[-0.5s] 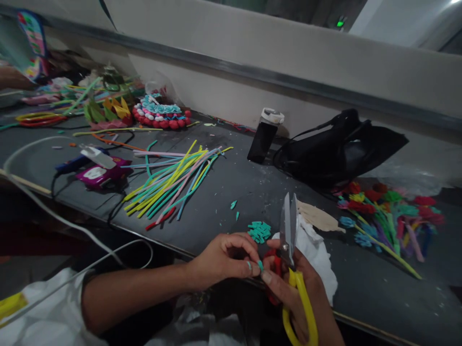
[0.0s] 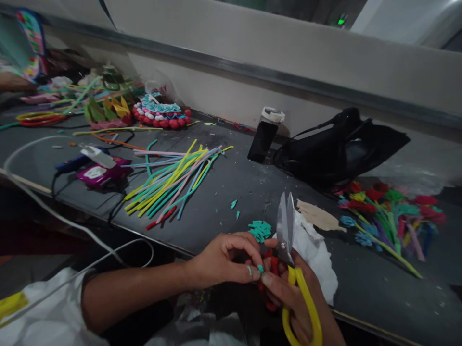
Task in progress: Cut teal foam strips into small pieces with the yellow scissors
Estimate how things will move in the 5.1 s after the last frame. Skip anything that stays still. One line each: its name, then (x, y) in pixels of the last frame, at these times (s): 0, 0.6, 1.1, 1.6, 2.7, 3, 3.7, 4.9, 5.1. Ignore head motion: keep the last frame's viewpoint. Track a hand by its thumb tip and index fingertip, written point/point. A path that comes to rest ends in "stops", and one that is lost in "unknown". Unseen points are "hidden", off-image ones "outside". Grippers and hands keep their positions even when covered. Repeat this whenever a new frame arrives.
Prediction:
yellow-handled scissors: (289, 263) (278, 273) (271, 269) (271, 269) (284, 269) (288, 264) (294, 272) (270, 267) (271, 267)
small teal piece: (261, 269) (246, 233) (240, 225) (240, 226) (251, 247) (258, 269) (261, 263) (239, 226) (238, 225)
left hand: (262, 279)/(262, 273) (249, 241)/(245, 239) (244, 233)/(240, 230) (244, 233)/(239, 230) (253, 253)/(250, 250) (260, 276)/(263, 271) (263, 270)/(259, 265) (242, 234)/(238, 232) (242, 234)/(239, 232)
right hand: (264, 272)/(268, 246) (266, 268)/(270, 247) (264, 270)/(269, 246) (266, 270)/(267, 249) (262, 267)/(264, 249) (264, 269)/(267, 246) (266, 265)/(278, 246) (271, 268)/(266, 248) (273, 268)/(267, 247)

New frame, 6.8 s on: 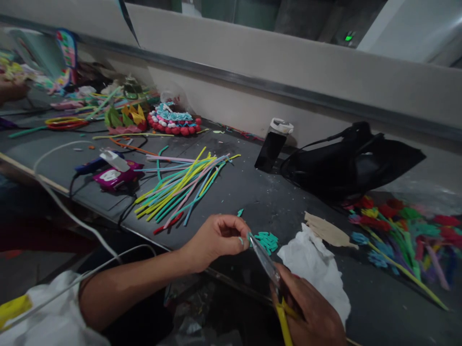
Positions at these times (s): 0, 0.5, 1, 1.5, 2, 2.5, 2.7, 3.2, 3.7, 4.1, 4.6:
yellow-handled scissors: (279, 288) (291, 294) (299, 285) (297, 297) (297, 299) (293, 299) (283, 288) (279, 287) (280, 290) (283, 293) (315, 297)
small teal piece: (250, 238) (258, 255) (268, 284) (270, 276) (272, 276) (268, 277) (260, 253) (251, 239) (251, 240) (250, 241) (241, 216)
left hand: (252, 245)/(246, 244) (257, 260)/(255, 257) (266, 289)/(269, 288) (273, 283)/(266, 277) (272, 283)/(268, 278) (270, 279)/(262, 276) (261, 261)/(256, 258) (251, 247)/(247, 244) (251, 250)/(246, 246) (249, 244)/(244, 242) (235, 216)/(238, 217)
right hand: (284, 293)/(274, 265) (271, 285)/(272, 263) (270, 285)/(276, 259) (276, 281)/(286, 262) (278, 282)/(288, 262) (276, 283)/(283, 264) (274, 281)/(276, 261) (272, 286)/(273, 267) (281, 289)/(275, 269) (279, 291)/(276, 271) (289, 286)/(292, 275)

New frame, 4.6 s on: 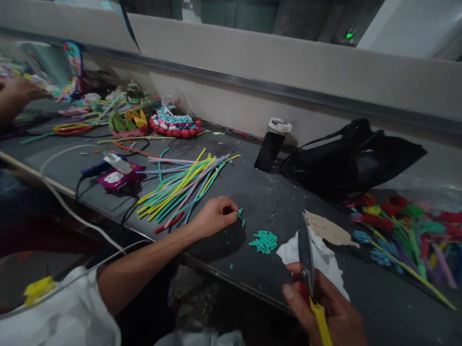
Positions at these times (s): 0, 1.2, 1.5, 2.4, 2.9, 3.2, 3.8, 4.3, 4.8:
yellow-handled scissors: (312, 293) (306, 285) (296, 283) (270, 280) (272, 281) (272, 283) stops
small teal piece: hidden (255, 237) (268, 274) (245, 227) (246, 227) (245, 225) (247, 229) stops
left hand: (234, 215)/(237, 216) (259, 240)/(257, 240) (261, 280)/(262, 278) (248, 236)/(245, 234) (249, 236)/(245, 233) (249, 233)/(245, 232) (249, 236)/(246, 235) stops
right hand: (286, 283)/(290, 273) (282, 276)/(287, 259) (277, 274)/(283, 255) (264, 274)/(265, 260) (265, 277)/(266, 261) (266, 277)/(265, 264) (266, 279)/(268, 263) (267, 280)/(268, 263) (268, 282)/(267, 263)

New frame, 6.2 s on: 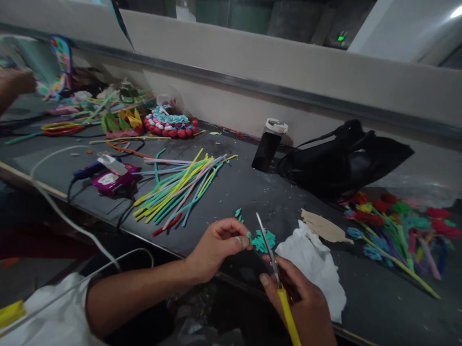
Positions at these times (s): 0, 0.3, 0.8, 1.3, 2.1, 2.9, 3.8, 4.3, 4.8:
yellow-handled scissors: (279, 283) (292, 281) (297, 277) (284, 291) (274, 277) (276, 281) (276, 283) stops
small teal piece: (250, 236) (264, 275) (267, 276) (267, 266) (243, 228) (246, 232) stops
left hand: (252, 244)/(249, 243) (264, 279)/(263, 278) (268, 281)/(267, 280) (274, 281)/(268, 275) (246, 234)/(242, 235) (246, 242)/(242, 239) (248, 244)/(243, 240) stops
right hand: (264, 276)/(266, 260) (268, 277)/(270, 256) (271, 278)/(277, 254) (283, 283)/(278, 262) (272, 276)/(271, 257) (278, 281)/(274, 261) (278, 284)/(274, 262) (282, 286)/(275, 264) (285, 290)/(275, 265)

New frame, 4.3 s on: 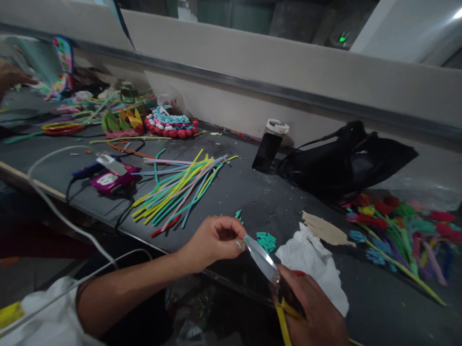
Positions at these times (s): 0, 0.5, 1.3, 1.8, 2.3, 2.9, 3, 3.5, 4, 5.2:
yellow-handled scissors: (278, 290) (278, 290) (277, 292) (277, 292) (287, 290) (295, 279) (296, 279) (303, 285) (295, 293) (278, 288)
small teal piece: (246, 238) (246, 238) (246, 239) (247, 240) (256, 259) (264, 287) (263, 285) (269, 274) (267, 273) (247, 240)
left hand: (250, 250)/(243, 245) (250, 248)/(243, 246) (249, 248)/(242, 245) (249, 250)/(241, 246) (255, 263)/(253, 262) (264, 293)/(266, 294) (263, 292)/(266, 292) (270, 285)/(265, 280) (271, 280)/(263, 278) (247, 246)/(243, 246)
right hand: (283, 291)/(275, 268) (286, 295)/(275, 269) (275, 291)/(272, 269) (279, 295)/(274, 270) (268, 284)/(271, 263) (269, 287)/(272, 258) (270, 287)/(272, 257) (275, 277)/(285, 257) (274, 280)/(284, 259) (270, 289)/(274, 269)

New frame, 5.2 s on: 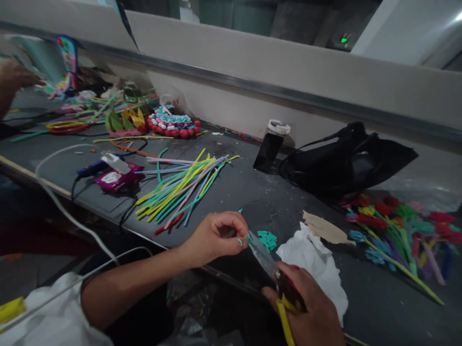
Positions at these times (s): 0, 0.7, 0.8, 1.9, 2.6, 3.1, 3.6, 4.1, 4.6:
yellow-handled scissors: (279, 284) (280, 288) (280, 288) (290, 289) (295, 282) (297, 289) (283, 282) (280, 284) (280, 287)
small teal piece: (249, 237) (249, 240) (249, 240) (253, 245) (268, 275) (269, 276) (251, 238) (248, 236) (248, 238)
left hand: (249, 243)/(245, 243) (248, 247)/(245, 246) (248, 247)/(245, 246) (253, 252)/(249, 252) (267, 282)/(263, 281) (271, 281)/(266, 278) (254, 246)/(248, 243) (251, 243)/(244, 241) (253, 247)/(245, 245)
right hand: (270, 286)/(275, 266) (277, 288)/(276, 270) (276, 288)/(276, 270) (273, 283)/(277, 266) (273, 276)/(277, 256) (275, 280)/(280, 259) (274, 280)/(278, 261) (278, 285)/(278, 265) (280, 286)/(276, 266)

